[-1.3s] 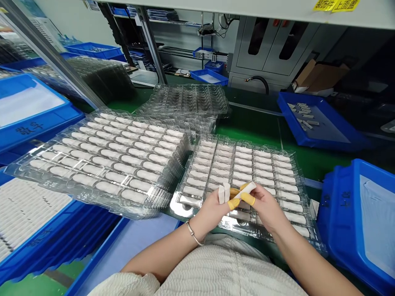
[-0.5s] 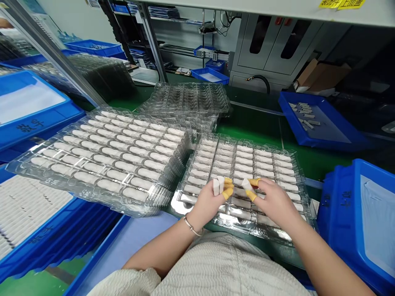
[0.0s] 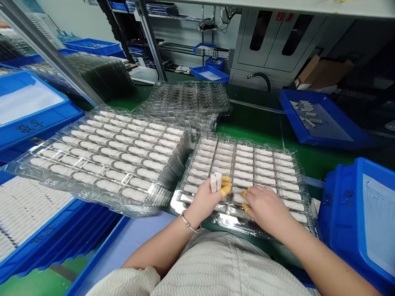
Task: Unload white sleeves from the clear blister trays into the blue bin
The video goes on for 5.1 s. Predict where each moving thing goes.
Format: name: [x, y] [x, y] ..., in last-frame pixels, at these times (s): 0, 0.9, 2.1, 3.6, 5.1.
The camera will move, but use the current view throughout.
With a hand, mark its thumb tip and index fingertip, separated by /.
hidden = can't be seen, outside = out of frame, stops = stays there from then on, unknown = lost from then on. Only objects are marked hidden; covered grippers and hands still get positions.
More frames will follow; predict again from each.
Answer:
white sleeve: [219, 181] [246, 195] [246, 195] [240, 198] [217, 205]
white sleeve: [214, 183] [234, 209] [226, 191] hidden [190, 203]
left hand: [232, 189]/[228, 181] [238, 204]/[239, 196] [245, 199]/[244, 201] [235, 205]/[235, 200] [195, 197]/[198, 189]
right hand: [248, 205]/[247, 204] [255, 199]/[252, 188] [255, 186]/[251, 190] [245, 203]/[242, 194] [225, 210]/[222, 207]

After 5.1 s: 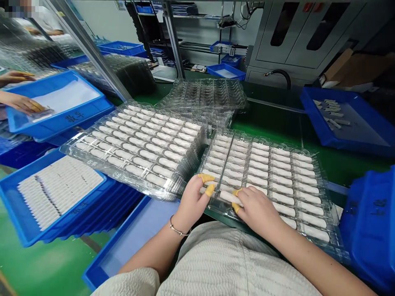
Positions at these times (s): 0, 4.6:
blue bin with torn liner: [381, 230] [91, 277]
left hand: [211, 187]/[214, 180] outside

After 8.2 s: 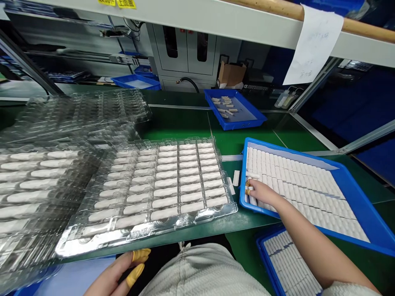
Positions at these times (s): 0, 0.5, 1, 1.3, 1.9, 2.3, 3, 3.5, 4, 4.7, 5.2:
bunch of white sleeves: [252, 191] [251, 193] [180, 229] [176, 226] [177, 234] [178, 234] [179, 236] [164, 230] [165, 237] [164, 243] [163, 249]
white sleeve: hidden hidden [251, 181] [251, 181] [251, 181] [251, 181] [251, 181] [256, 177] [212, 226] [176, 232] [176, 240]
right hand: [247, 191]/[246, 189] [249, 185]/[253, 187] [180, 234]/[177, 213] [175, 234]/[175, 219] [178, 240]/[174, 238] [176, 245]/[167, 239] [215, 208]/[214, 192] [260, 179]/[259, 177] [226, 214]/[223, 214] [175, 241]/[170, 236] [172, 248]/[161, 243]

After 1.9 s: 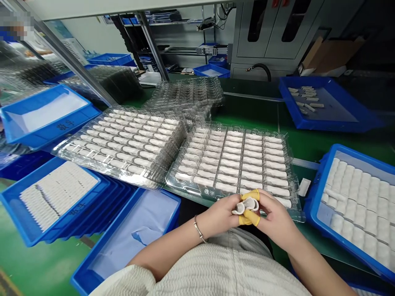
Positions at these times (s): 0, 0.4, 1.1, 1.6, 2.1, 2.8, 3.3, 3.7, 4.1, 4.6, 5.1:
bunch of white sleeves: [245, 206] [245, 206] [245, 208] [234, 197] [236, 203] [234, 207] [234, 210] [237, 212] [236, 210] [246, 190] [228, 197]
white sleeve: [334, 195] [334, 195] [334, 195] [338, 194] [284, 217] [244, 204] [245, 210] [248, 211] [248, 200] [247, 182] [239, 191]
left hand: [253, 223]/[250, 211] [247, 221]/[248, 211] [255, 221]/[257, 214] [254, 211]/[252, 204] [251, 224]/[258, 213] [247, 220]/[245, 212] [247, 221]/[246, 214] [245, 218]/[245, 218] [237, 217]/[236, 216] [251, 211]/[245, 180] [243, 202]/[242, 185]
right hand: [247, 211]/[245, 208] [245, 214]/[239, 205] [294, 203]/[292, 187] [346, 199]/[345, 196] [310, 214]/[302, 212] [244, 210]/[240, 204] [244, 214]/[237, 206] [241, 218]/[235, 202] [246, 214]/[234, 213] [259, 186]/[254, 184] [240, 198]/[237, 191]

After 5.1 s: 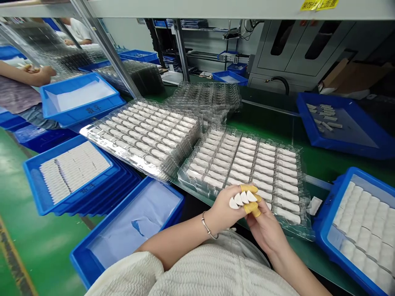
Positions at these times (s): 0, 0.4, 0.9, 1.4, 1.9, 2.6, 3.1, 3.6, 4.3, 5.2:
bunch of white sleeves: [241, 200] [242, 207] [242, 209] [241, 219] [242, 209] [237, 203] [238, 210] [233, 198] [232, 197] [187, 184]
white sleeve: [252, 197] [253, 205] [253, 210] [253, 210] [253, 210] [257, 207] [260, 210] [252, 198] [251, 200] [215, 171]
left hand: [257, 207]/[257, 191] [256, 215]/[259, 202] [254, 220]/[251, 213] [251, 229]/[247, 224] [253, 222]/[250, 216] [256, 218]/[250, 212] [250, 218]/[249, 215] [253, 212]/[245, 207] [250, 207]/[251, 205] [198, 180]/[201, 175]
right hand: [253, 203]/[249, 196] [248, 207]/[244, 197] [259, 209]/[255, 202] [243, 215]/[251, 220] [261, 207]/[256, 206] [264, 205]/[257, 204] [264, 203]/[257, 204] [252, 209]/[248, 201] [254, 204]/[250, 204] [224, 174]/[222, 174]

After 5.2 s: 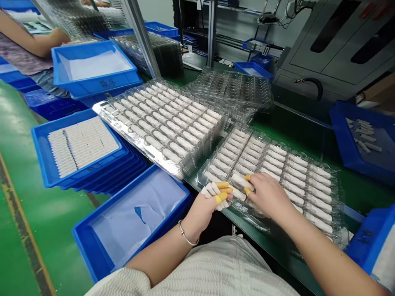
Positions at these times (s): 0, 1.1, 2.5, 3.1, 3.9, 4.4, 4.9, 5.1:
bunch of white sleeves: [213, 193] [226, 202] [239, 227] [218, 201] [219, 196] [229, 206] [231, 203] [232, 203]
white sleeve: hidden [247, 204] [260, 213] [249, 173] [243, 176] stops
white sleeve: hidden hidden hidden hidden [225, 194] [248, 203] [257, 210] [256, 210]
left hand: [229, 193]/[228, 185] [247, 205]/[249, 205] [255, 226]/[253, 222] [236, 200]/[234, 193] [239, 203]/[240, 186] [259, 215]/[255, 202] [258, 211]/[254, 208] [257, 210]/[252, 209]
right hand: [250, 186]/[248, 184] [252, 207]/[247, 210] [251, 217]/[245, 207] [256, 179]/[256, 180] [238, 205]/[234, 199] [259, 219]/[258, 224] [263, 215]/[260, 221] [263, 215]/[254, 219]

